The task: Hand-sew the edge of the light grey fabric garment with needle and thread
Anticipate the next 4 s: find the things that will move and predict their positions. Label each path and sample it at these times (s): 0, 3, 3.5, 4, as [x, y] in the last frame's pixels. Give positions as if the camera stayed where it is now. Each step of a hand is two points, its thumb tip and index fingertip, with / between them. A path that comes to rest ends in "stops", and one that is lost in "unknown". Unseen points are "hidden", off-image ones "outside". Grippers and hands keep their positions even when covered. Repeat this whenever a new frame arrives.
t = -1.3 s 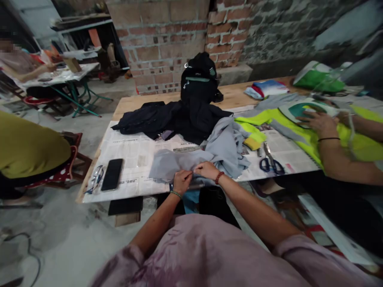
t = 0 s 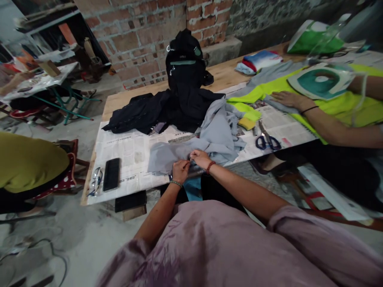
sewing needle with thread: [190, 160] hidden hidden [201, 117]
right hand: [191, 156]/[190, 158] [356, 110]/[309, 118] [350, 105]/[307, 120] [226, 116]/[224, 125]

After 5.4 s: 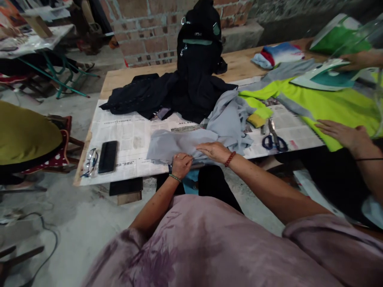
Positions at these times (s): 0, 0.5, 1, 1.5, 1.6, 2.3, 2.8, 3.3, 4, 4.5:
right hand: [199, 150]/[195, 149] [201, 154]/[199, 155] [202, 155]/[196, 155] [195, 151]/[194, 152] [194, 151]/[195, 151] [191, 149]/[194, 154] [191, 149]/[192, 155] [197, 165]/[195, 163] [193, 157]/[190, 158] [191, 157]/[186, 157]

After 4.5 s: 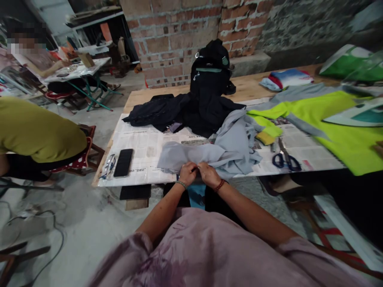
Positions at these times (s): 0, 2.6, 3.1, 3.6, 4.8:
sewing needle with thread: hidden hidden hidden [230, 159] [251, 177]

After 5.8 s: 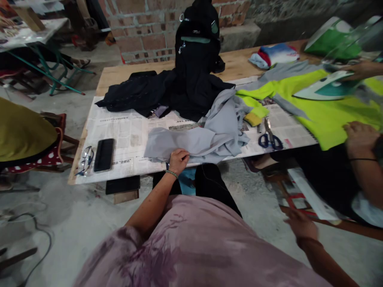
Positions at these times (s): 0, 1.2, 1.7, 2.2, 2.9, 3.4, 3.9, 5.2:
sewing needle with thread: hidden [192, 160] [192, 160] [193, 157] [194, 147] [189, 152] [189, 148] [189, 139]

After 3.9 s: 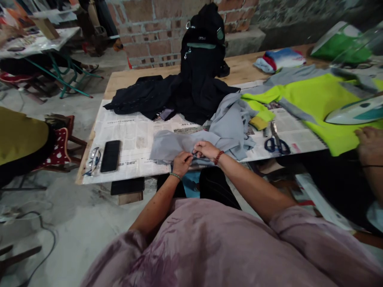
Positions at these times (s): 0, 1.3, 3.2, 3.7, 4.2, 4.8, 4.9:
sewing needle with thread: [194, 150] [194, 141] hidden [202, 151] [196, 155] stops
right hand: [194, 148]/[195, 149] [196, 138]/[196, 139] unknown

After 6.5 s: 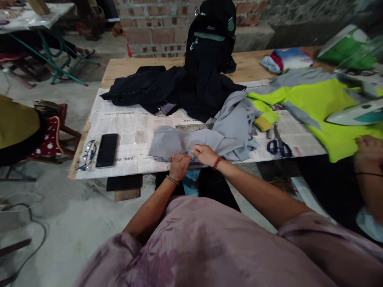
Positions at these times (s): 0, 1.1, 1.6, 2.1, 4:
right hand: [191, 151]/[196, 156] [195, 162]/[192, 159] [192, 160]/[189, 159] [191, 157]/[190, 158] [185, 151]/[184, 153]

